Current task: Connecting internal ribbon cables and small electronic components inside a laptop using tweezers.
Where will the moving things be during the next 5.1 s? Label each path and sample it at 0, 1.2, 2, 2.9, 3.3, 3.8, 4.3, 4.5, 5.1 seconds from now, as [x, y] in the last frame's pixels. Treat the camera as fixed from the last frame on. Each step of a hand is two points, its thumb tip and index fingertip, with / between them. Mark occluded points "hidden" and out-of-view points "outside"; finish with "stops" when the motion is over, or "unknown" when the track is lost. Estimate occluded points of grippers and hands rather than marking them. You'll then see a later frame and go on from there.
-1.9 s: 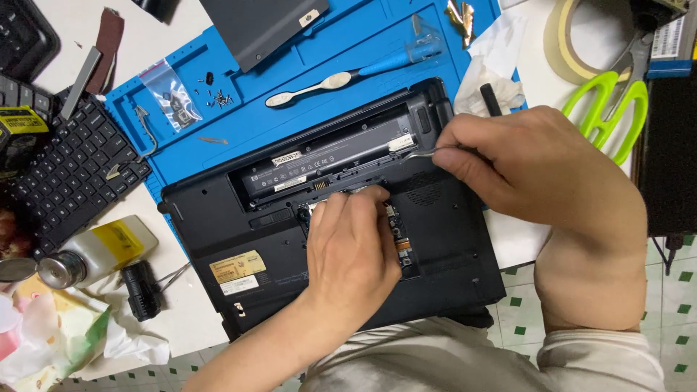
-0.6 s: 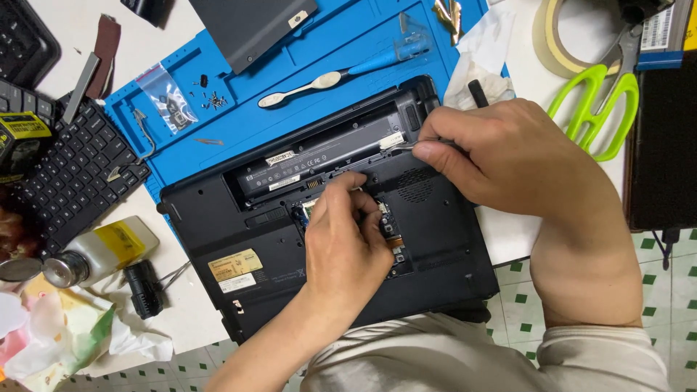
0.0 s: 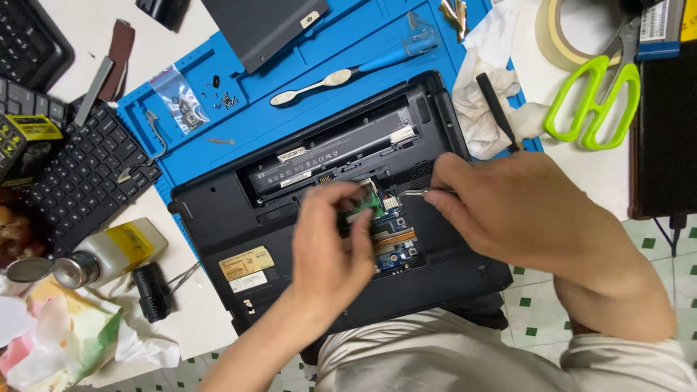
curved metal tweezers: [433, 193] [421, 198] [423, 204] [419, 204] [416, 203] [422, 204] stops
left hand: [367, 215]/[357, 192] [324, 188]/[328, 186] [348, 193]/[349, 196] [387, 211]/[374, 208] [386, 210]/[374, 207] [374, 210]/[365, 209] [369, 207]/[368, 205] [376, 208]/[372, 205] [383, 208]/[376, 205]
right hand: [433, 197]/[455, 189] [423, 191]/[445, 201] [428, 201]/[444, 217] [418, 204]/[438, 216] [417, 204]/[439, 226] [425, 206]/[441, 215] [424, 211]/[445, 212] [422, 210]/[439, 211] [427, 213]/[445, 214]

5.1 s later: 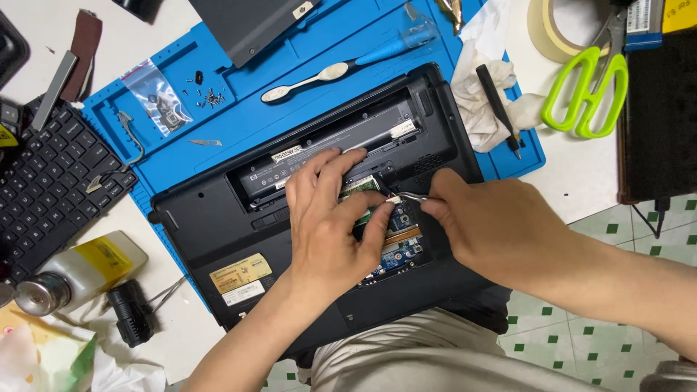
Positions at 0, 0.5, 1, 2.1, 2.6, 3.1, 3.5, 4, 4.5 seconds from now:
curved metal tweezers: [427, 199] [432, 186] [435, 191] [432, 184] [430, 183] stops
right hand: [430, 207]/[448, 207] [425, 191]/[411, 180] [413, 194]/[411, 192] [408, 190]/[407, 187] [406, 189]/[411, 192] [405, 189]/[421, 196] [405, 189]/[404, 189] [406, 188]/[404, 186] [405, 187]/[402, 183]

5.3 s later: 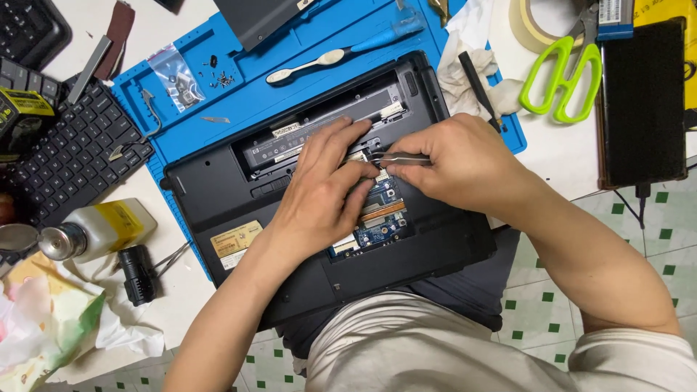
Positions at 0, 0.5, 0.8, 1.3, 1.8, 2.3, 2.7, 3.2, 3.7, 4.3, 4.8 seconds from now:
curved metal tweezers: [414, 159] [400, 167] [391, 172] [394, 169] [391, 170] [388, 173] [387, 172] [397, 168] [441, 146] [440, 158] [442, 157]
left hand: [372, 180]/[373, 171] [354, 193]/[356, 172] [353, 192]/[353, 173] [352, 190]/[352, 172] [351, 190]/[351, 171] [351, 189]/[350, 171] [352, 190]/[350, 171] [351, 189]/[354, 171] [354, 194]/[360, 178] [363, 189]/[382, 169] [375, 184]/[379, 170]
right hand: [390, 165]/[391, 164] [388, 177]/[397, 172] [394, 180]/[399, 169] [390, 177]/[400, 169] [388, 177]/[402, 169] [391, 181]/[402, 170] [394, 180]/[400, 169] [388, 174]/[400, 170] [416, 167]/[415, 160] [422, 162]/[409, 152] [423, 160]/[409, 149]

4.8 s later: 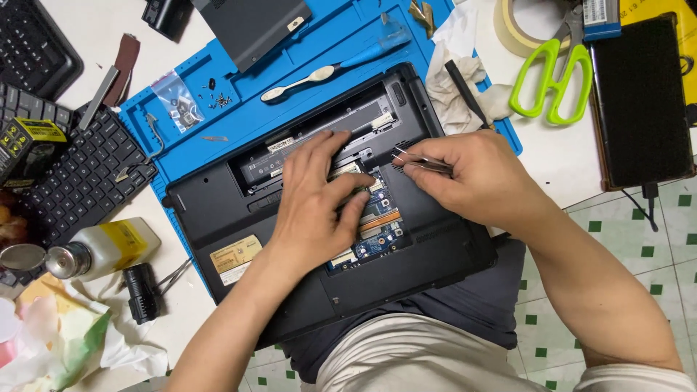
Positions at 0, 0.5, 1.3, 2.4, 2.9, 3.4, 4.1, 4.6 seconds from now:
curved metal tweezers: [431, 164] [433, 164] [414, 180] [392, 178] [395, 177] [393, 173] [394, 165] [399, 172]
small cable with white connector: [375, 184] [374, 183] [372, 182] [372, 182] [372, 182] [369, 179] [362, 171] [361, 169]
left hand: [366, 195]/[370, 180] [374, 184]/[359, 186] [353, 180]/[348, 172] [349, 179]/[345, 173] [351, 182]/[348, 171] [365, 177]/[365, 173] [360, 170]/[365, 169] [358, 168]/[365, 168]
right hand: [412, 169]/[399, 159] [411, 168]/[399, 155] [417, 184]/[436, 178] [394, 178]/[416, 179] [398, 181]/[415, 181] [400, 167]/[414, 191] [400, 159]/[399, 177] [396, 156]/[419, 204]

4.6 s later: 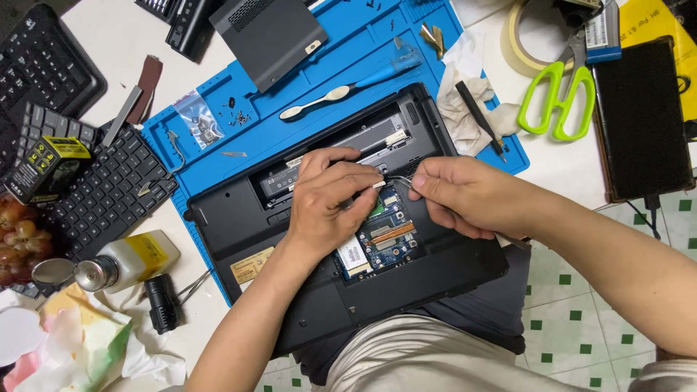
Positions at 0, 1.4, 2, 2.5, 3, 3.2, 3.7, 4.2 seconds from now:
curved metal tweezers: [416, 186] [395, 197] stops
right hand: [413, 171]/[435, 217] [400, 209]/[402, 205] [405, 210]/[402, 205] [403, 210]/[402, 210] [405, 211]/[402, 209] [405, 207]/[405, 210] [407, 208]/[405, 213] [407, 208]/[409, 208]

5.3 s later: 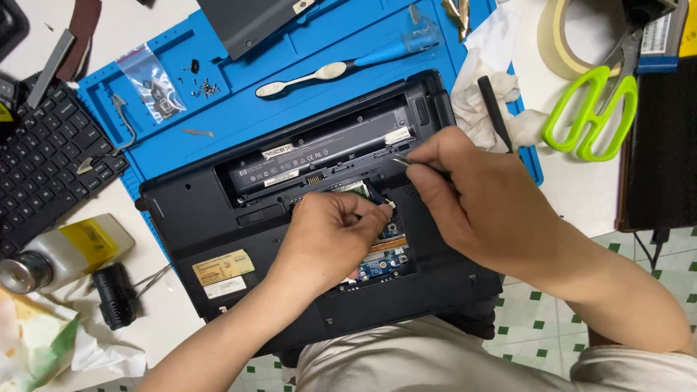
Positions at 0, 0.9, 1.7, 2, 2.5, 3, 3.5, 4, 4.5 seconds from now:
curved metal tweezers: [427, 167] [428, 167] [420, 231] [421, 239] [416, 256] [405, 248] [400, 238] [401, 235] [406, 232]
small cable with white connector: [390, 205] [367, 200] [366, 205] stops
left hand: [389, 207]/[383, 239] [362, 199]/[361, 213] [355, 202]/[357, 217] [357, 203]/[358, 218] [360, 203]/[359, 219] [361, 205]/[360, 223] stops
right hand: [416, 176]/[417, 164] [409, 178]/[416, 159] [434, 246]/[420, 229] [443, 261]/[417, 237] [430, 274]/[417, 255] [418, 267]/[407, 249] [412, 253]/[405, 242] [412, 258]/[403, 237] [416, 256]/[409, 234]

